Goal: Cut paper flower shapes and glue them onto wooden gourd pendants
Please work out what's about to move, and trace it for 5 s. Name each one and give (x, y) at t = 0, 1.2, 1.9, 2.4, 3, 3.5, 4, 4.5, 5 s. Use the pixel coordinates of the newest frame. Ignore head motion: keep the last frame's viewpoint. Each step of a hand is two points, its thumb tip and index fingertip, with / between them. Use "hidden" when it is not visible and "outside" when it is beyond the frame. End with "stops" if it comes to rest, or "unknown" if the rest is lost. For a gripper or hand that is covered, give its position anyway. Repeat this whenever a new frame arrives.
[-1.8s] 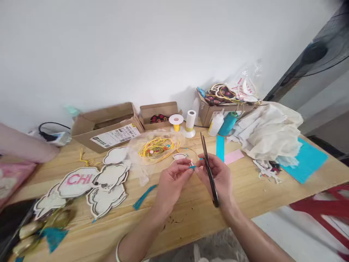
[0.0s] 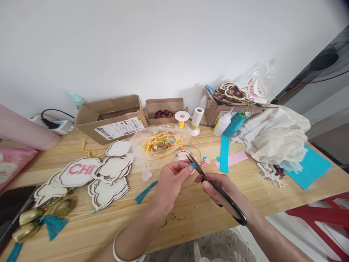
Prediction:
black scissors: (214, 186) (217, 186) (212, 186) (213, 187) (219, 188) (224, 189) (222, 188) stops
small blue paper piece: (193, 166) (194, 168) (196, 166) (194, 167) (196, 169) (198, 173) stops
left hand: (195, 166)/(194, 170) (196, 168)/(196, 173) (197, 167)/(199, 172) (196, 167)/(196, 171) (197, 169)/(197, 174) (199, 173)/(198, 179) stops
right hand: (202, 181)/(207, 193) (204, 188)/(202, 190) (205, 183)/(196, 186) (202, 184)/(196, 186) (205, 188)/(202, 190) (211, 190)/(210, 197) (211, 190)/(206, 194) (212, 188)/(202, 191) (213, 188)/(203, 192)

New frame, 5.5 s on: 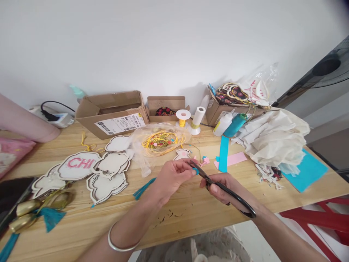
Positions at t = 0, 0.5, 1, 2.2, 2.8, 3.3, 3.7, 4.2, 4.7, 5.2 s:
black scissors: (219, 186) (221, 188) (235, 180) (218, 164) (229, 180) (220, 183) (210, 177) (213, 176) (216, 175) (220, 175)
small blue paper piece: (196, 171) (196, 173) (195, 169) (199, 159) (197, 154) (193, 152) (195, 153) (197, 155) (197, 157) (198, 159)
left hand: (200, 171)/(197, 177) (198, 173)/(197, 180) (198, 170)/(197, 172) (203, 160)/(200, 162) (201, 152)/(198, 157) (196, 152)/(195, 155) (198, 154)/(196, 157) (200, 155)/(199, 158) (201, 157)/(200, 159) (202, 159)/(201, 161)
right hand: (210, 185)/(204, 193) (209, 189)/(208, 195) (217, 178)/(216, 172) (202, 161)/(206, 149) (226, 177)/(207, 177) (210, 175)/(202, 184) (201, 169)/(191, 172) (202, 170)/(195, 173) (204, 173)/(198, 175) (208, 174)/(204, 180)

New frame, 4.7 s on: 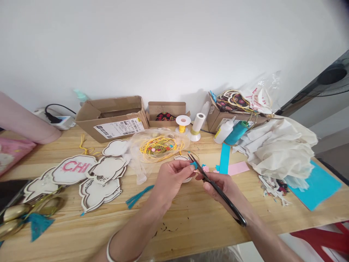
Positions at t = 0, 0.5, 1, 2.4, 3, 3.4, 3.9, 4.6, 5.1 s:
black scissors: (215, 187) (219, 187) (221, 187) (212, 190) (219, 189) (223, 189) (225, 187) (228, 185) (237, 182)
small blue paper piece: (195, 165) (196, 168) (196, 170) (198, 166) (198, 168) (199, 169) (199, 171) (200, 170) (194, 164)
left hand: (199, 166)/(198, 167) (200, 168)/(199, 170) (200, 169)/(197, 173) (200, 166)/(201, 170) (203, 168)/(202, 170) (203, 169)/(202, 173) (204, 170)/(201, 174) (203, 171)/(204, 174) (194, 165)/(195, 167)
right hand: (201, 185)/(195, 185) (205, 186)/(202, 191) (208, 187)/(204, 193) (204, 185)/(195, 185) (206, 186)/(201, 188) (210, 187)/(207, 193) (213, 187)/(212, 195) (216, 188)/(216, 194) (224, 187)/(221, 181)

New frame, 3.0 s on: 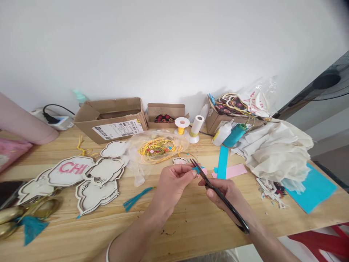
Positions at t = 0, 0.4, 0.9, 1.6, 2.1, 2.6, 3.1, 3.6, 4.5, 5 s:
black scissors: (216, 192) (221, 192) (223, 190) (225, 188) (235, 185) (200, 157) (201, 156) (202, 156) (204, 169) (205, 170)
small blue paper piece: (196, 170) (197, 172) (197, 174) (198, 173) (192, 166) (189, 164) (188, 158) (188, 157) (173, 143) (173, 144)
left hand: (201, 170)/(201, 173) (201, 172)/(200, 175) (202, 173)/(199, 177) (201, 174)/(202, 177) (193, 168)/(193, 169) (191, 165)/(192, 166) (189, 160)/(190, 162) (189, 157)/(189, 159) (174, 144)/(175, 144) (174, 146)/(175, 146)
right hand: (204, 188)/(199, 191) (208, 190)/(205, 196) (211, 190)/(210, 198) (214, 191)/(214, 197) (221, 190)/(219, 184) (190, 164)/(189, 154) (188, 160)/(189, 148) (192, 154)/(194, 146) (190, 169)/(191, 177) (189, 169)/(193, 178)

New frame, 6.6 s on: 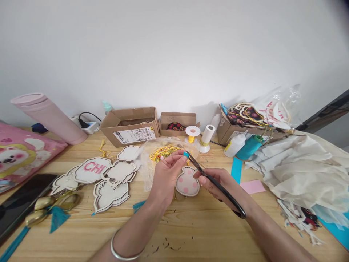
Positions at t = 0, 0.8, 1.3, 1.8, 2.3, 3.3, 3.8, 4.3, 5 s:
small blue paper piece: (186, 154) (191, 158) (192, 159) (193, 161) (194, 162) (191, 159) (191, 159) (191, 160) (193, 163)
left hand: (187, 157)/(188, 158) (194, 160)/(195, 161) (194, 161)/(194, 162) (195, 162)/(196, 164) (197, 163)/(197, 166) (194, 160)/(195, 163) (194, 161)/(194, 163) (193, 162)/(194, 164) (195, 164)/(196, 167)
right hand: (197, 176)/(195, 183) (197, 175)/(193, 179) (199, 174)/(198, 184) (200, 179)/(197, 181) (203, 180)/(200, 184) (198, 175)/(193, 180) (196, 176)/(192, 177) (198, 179)/(194, 181) (203, 180)/(199, 187)

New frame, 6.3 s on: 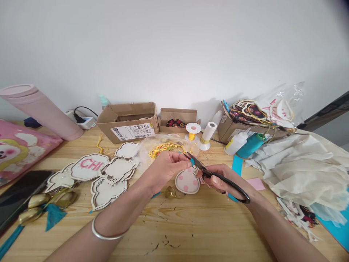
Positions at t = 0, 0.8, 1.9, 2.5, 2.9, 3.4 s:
black scissors: (215, 177) (219, 177) (242, 167) (226, 167) (225, 163) (223, 169)
small blue paper piece: (193, 162) (195, 163) (193, 157) (209, 169) (207, 163) (192, 153)
left hand: (194, 163)/(194, 167) (196, 164)/(196, 168) (193, 161)/(196, 162) (207, 173)/(213, 172) (211, 167)/(211, 167) (193, 154)/(194, 155)
right hand: (212, 178)/(198, 182) (211, 180)/(215, 188) (224, 172)/(221, 164) (211, 169)/(210, 156) (210, 163)/(212, 153) (217, 170)/(202, 165)

